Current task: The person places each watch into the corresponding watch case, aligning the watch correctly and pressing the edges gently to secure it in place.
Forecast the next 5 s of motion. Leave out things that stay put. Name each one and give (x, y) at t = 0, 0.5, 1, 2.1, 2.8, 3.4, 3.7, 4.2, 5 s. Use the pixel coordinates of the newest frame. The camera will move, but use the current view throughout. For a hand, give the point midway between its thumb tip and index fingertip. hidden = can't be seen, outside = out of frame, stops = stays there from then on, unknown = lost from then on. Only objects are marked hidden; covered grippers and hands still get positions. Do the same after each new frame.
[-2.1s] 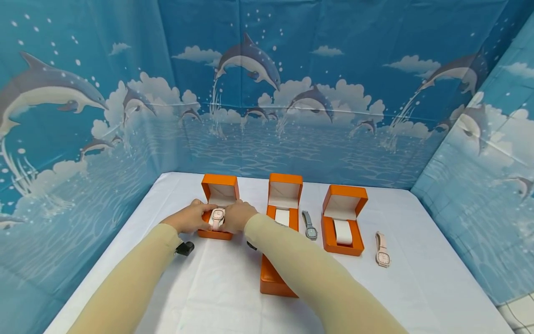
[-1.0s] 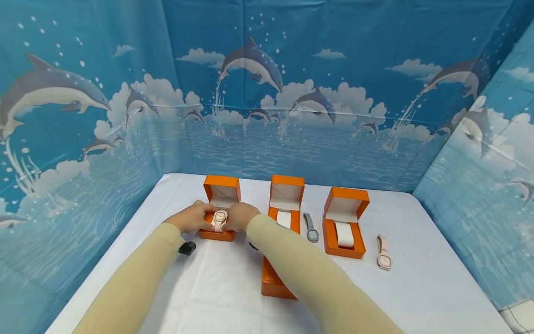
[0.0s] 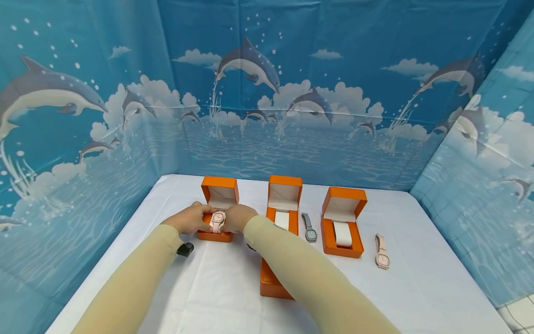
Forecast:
left hand: (224, 221) (224, 222) (224, 221) (211, 199) (217, 182) (217, 183) stops
right hand: (233, 227) (234, 227) (233, 227) (241, 216) (240, 190) stops

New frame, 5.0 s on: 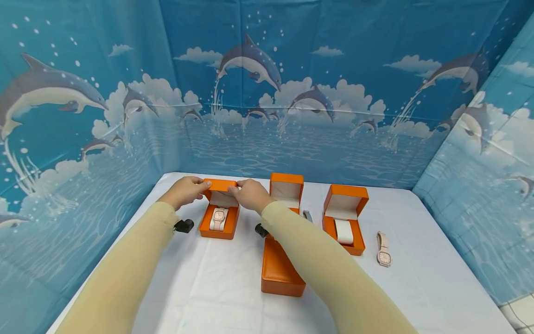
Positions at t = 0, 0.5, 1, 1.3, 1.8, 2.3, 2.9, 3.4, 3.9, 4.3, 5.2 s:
left hand: (216, 184) (216, 185) (216, 186) (216, 187) (216, 189) (215, 192) (215, 195) (214, 197) (213, 204) (212, 214) (211, 221)
right hand: (241, 186) (240, 187) (240, 188) (239, 189) (239, 191) (237, 196) (237, 199) (237, 202) (237, 210) (238, 224) (239, 226)

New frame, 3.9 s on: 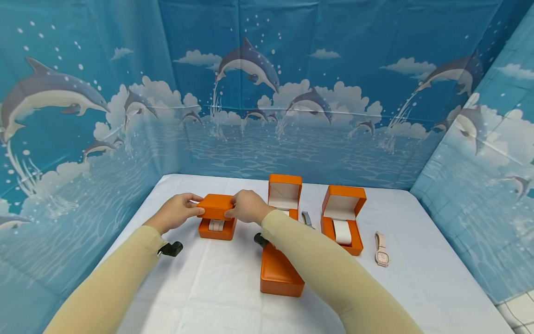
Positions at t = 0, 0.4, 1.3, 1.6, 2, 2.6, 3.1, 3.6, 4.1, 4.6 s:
gray watch: (307, 220) (307, 220) (307, 220) (307, 220) (307, 220) (307, 220) (307, 220) (307, 220) (323, 224) (326, 223)
left hand: (213, 205) (211, 215) (210, 222) (211, 221) (218, 209) (261, 201) (279, 210) (285, 214) stops
right hand: (236, 210) (238, 224) (238, 227) (238, 225) (246, 211) (288, 205) (313, 220) (320, 232) stops

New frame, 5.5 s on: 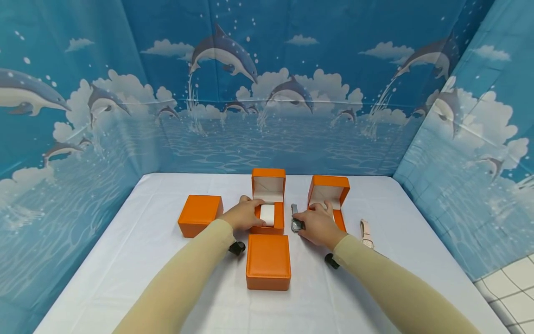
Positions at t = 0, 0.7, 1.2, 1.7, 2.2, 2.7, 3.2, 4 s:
right hand: (303, 226) (303, 226) (303, 226) (302, 227) (303, 228) (303, 225) (301, 221) (300, 215)

